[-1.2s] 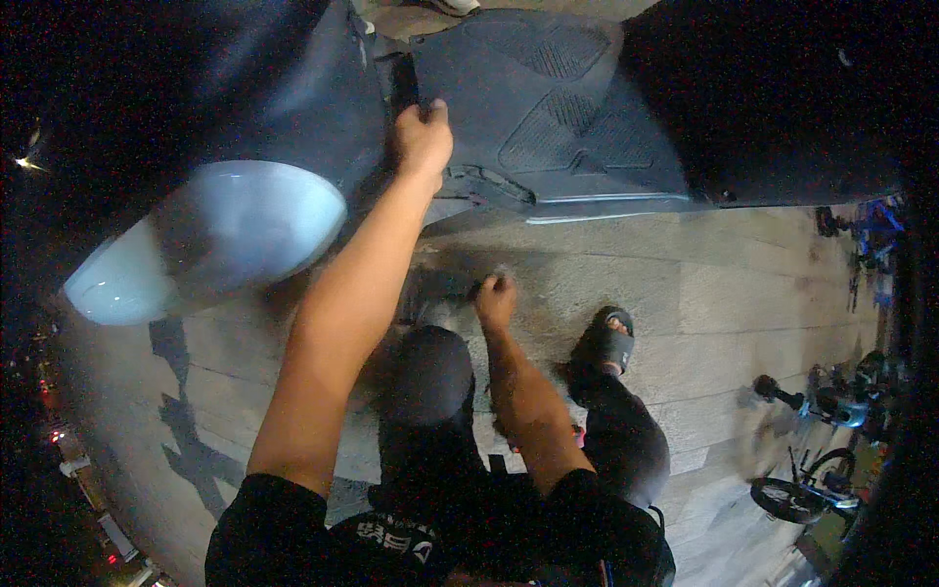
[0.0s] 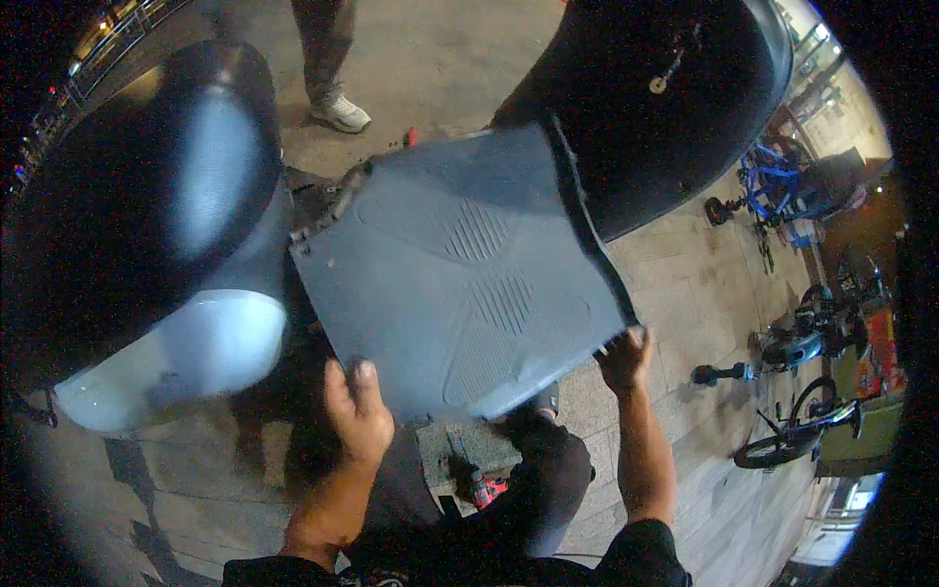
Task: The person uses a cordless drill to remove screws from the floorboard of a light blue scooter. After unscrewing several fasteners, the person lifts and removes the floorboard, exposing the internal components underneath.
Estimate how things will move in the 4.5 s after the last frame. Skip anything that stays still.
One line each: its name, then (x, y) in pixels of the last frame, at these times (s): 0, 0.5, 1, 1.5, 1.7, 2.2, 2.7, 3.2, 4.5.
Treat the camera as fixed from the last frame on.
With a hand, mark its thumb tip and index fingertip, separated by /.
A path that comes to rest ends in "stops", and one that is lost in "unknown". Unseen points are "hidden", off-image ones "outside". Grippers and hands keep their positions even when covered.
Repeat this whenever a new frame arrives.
grey plastic scooter floorboard: (462, 271) (501, 363) (624, 344) (437, 493) (327, 524) (264, 546) (290, 502) (303, 487) (303, 521)
left hand: (359, 367)/(351, 350) (435, 442)/(431, 428) (556, 413)/(539, 402) (401, 586)/(387, 575) outside outside (340, 563)/(327, 562) (358, 551)/(346, 550) outside
right hand: (649, 327)/(611, 318) (644, 432)/(646, 430) (636, 414)/(637, 411) (702, 495)/(698, 494) (697, 493)/(692, 492) (706, 474)/(699, 476) (697, 492)/(694, 492) (698, 491)/(695, 493) (365, 239)/(356, 219)

